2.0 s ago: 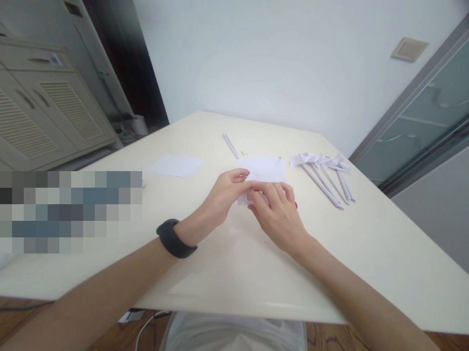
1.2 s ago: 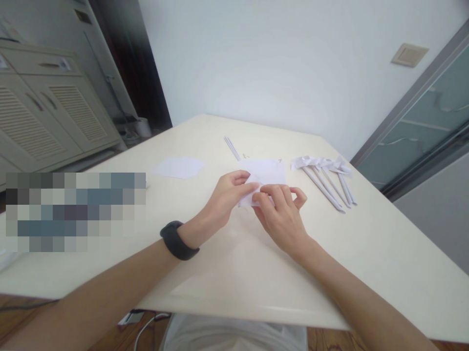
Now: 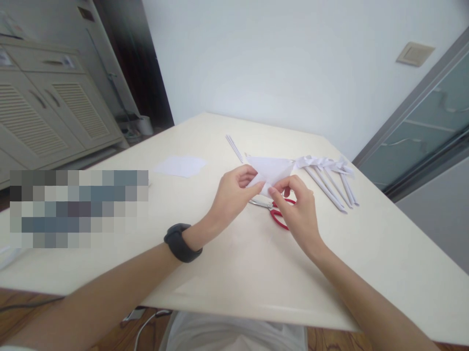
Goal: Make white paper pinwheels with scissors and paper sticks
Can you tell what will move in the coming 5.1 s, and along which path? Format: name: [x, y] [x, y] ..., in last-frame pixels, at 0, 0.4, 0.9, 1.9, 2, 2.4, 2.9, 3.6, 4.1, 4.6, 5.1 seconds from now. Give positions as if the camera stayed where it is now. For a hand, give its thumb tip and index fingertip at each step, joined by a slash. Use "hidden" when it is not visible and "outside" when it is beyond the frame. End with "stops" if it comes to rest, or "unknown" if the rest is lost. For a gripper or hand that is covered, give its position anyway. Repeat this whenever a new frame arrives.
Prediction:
white paper pinwheel: [268, 173] [268, 173] [270, 175] [269, 175] [269, 175] [270, 176] [266, 175] [267, 180] [267, 181] [269, 185] [267, 187]
left hand: [264, 183]/[266, 179] [266, 185]/[266, 178] [268, 186]/[266, 181] [267, 187]/[269, 178] [267, 187]/[269, 178] [268, 189]/[270, 180] [261, 180]/[263, 171] [263, 184]/[266, 176] [262, 186]/[263, 180] [264, 191]/[265, 182] [264, 193]/[268, 186]
right hand: [272, 190]/[276, 196] [270, 191]/[272, 194] [272, 190]/[273, 196] [273, 190]/[273, 196] [274, 190]/[274, 196] [273, 191]/[274, 198] [284, 187]/[283, 186] [285, 195]/[278, 183] [286, 202]/[275, 189] [282, 190]/[279, 194] [275, 193]/[274, 196]

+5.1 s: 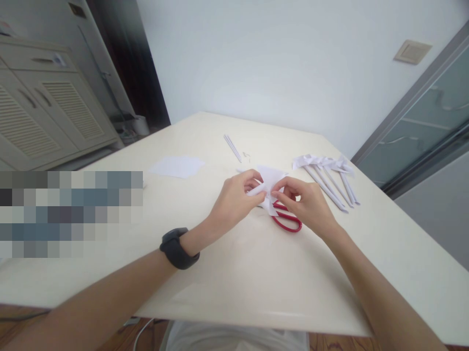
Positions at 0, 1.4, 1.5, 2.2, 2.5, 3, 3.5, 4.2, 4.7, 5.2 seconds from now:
left hand: [264, 194]/[268, 186] [266, 193]/[267, 186] [266, 194]/[266, 187] [266, 193]/[268, 187] [266, 190]/[266, 182] [268, 188]/[270, 179] [267, 188]/[270, 177] [267, 189]/[270, 180] [265, 186]/[265, 181] [267, 185]/[265, 181]
right hand: [276, 194]/[275, 197] [275, 194]/[276, 198] [274, 196]/[276, 199] [274, 194]/[275, 196] [278, 186]/[286, 177] [279, 184]/[283, 173] [287, 177]/[293, 168] [291, 183]/[282, 179] [277, 188]/[267, 185] [274, 190]/[266, 183]

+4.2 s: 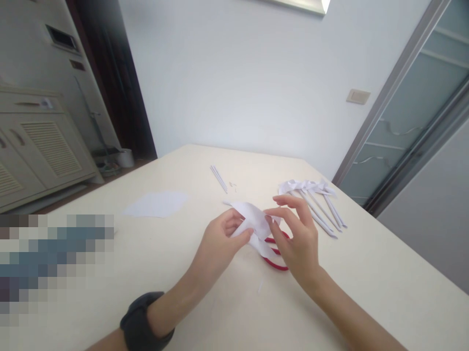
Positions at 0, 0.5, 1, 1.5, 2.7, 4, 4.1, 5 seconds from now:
white paper pinwheel: [256, 227] [248, 222] [247, 221] [254, 227] [255, 225] [247, 229] [246, 230] [244, 226]
left hand: [253, 227]/[256, 216] [250, 224]/[251, 218] [252, 223]/[250, 218] [253, 230]/[252, 220] [256, 229]/[253, 220] [244, 233]/[242, 226] stops
right hand: [276, 218]/[267, 216] [263, 224]/[253, 223] [260, 227]/[252, 221] [259, 224]/[262, 219] [261, 225]/[263, 219] [246, 195]/[244, 197] [236, 189]/[236, 185] [242, 189]/[241, 185]

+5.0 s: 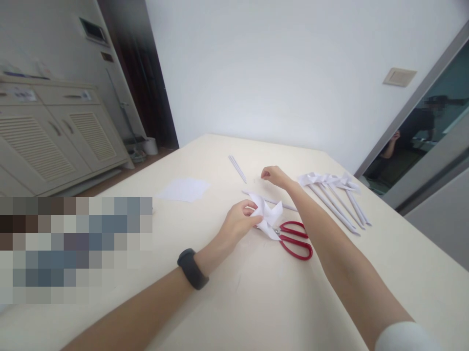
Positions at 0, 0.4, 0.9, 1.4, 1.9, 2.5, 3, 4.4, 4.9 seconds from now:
white paper pinwheel: [265, 215] [265, 215] [269, 215] [273, 219] [272, 218] [272, 213] [273, 213] [280, 212] [275, 218]
small metal pin: hidden [263, 180] [283, 194] [276, 219] [277, 219] hidden hidden hidden hidden
left hand: [264, 219]/[262, 212] [263, 218]/[261, 212] [267, 218]/[269, 212] [272, 221]/[275, 221] [268, 221]/[273, 221] [267, 219]/[272, 216] [267, 219]/[272, 218] [271, 216]/[279, 212] [270, 217]/[272, 209]
right hand: [260, 179]/[259, 175] [264, 179]/[263, 179] [291, 196]/[284, 195] [281, 219]/[281, 224] [282, 219]/[283, 224] [276, 222]/[286, 234] [277, 224]/[284, 238] [282, 220]/[277, 230] [281, 221]/[275, 228]

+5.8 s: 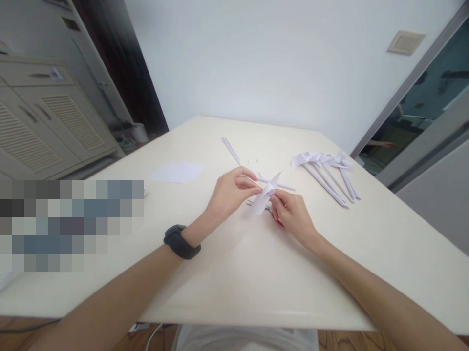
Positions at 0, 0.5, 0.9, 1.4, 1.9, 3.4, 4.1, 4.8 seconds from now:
right hand: [272, 195]/[272, 211] [272, 196]/[270, 204] [274, 196]/[270, 205] [270, 195]/[270, 201] [270, 195]/[273, 203] [281, 189]/[277, 191] stops

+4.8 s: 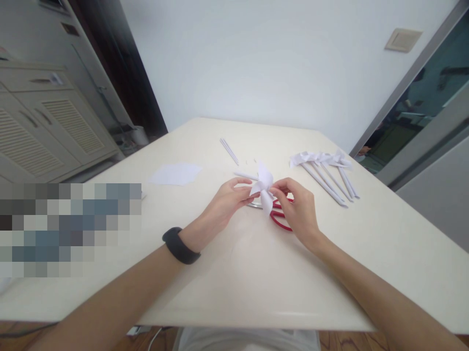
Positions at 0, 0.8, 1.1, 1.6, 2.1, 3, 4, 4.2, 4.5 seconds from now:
right hand: [275, 189]/[272, 192] [275, 190]/[273, 190] [276, 191]/[272, 191] [275, 191]/[271, 192] [273, 193]/[269, 193] [270, 195]/[266, 193] [268, 198]/[269, 202] stops

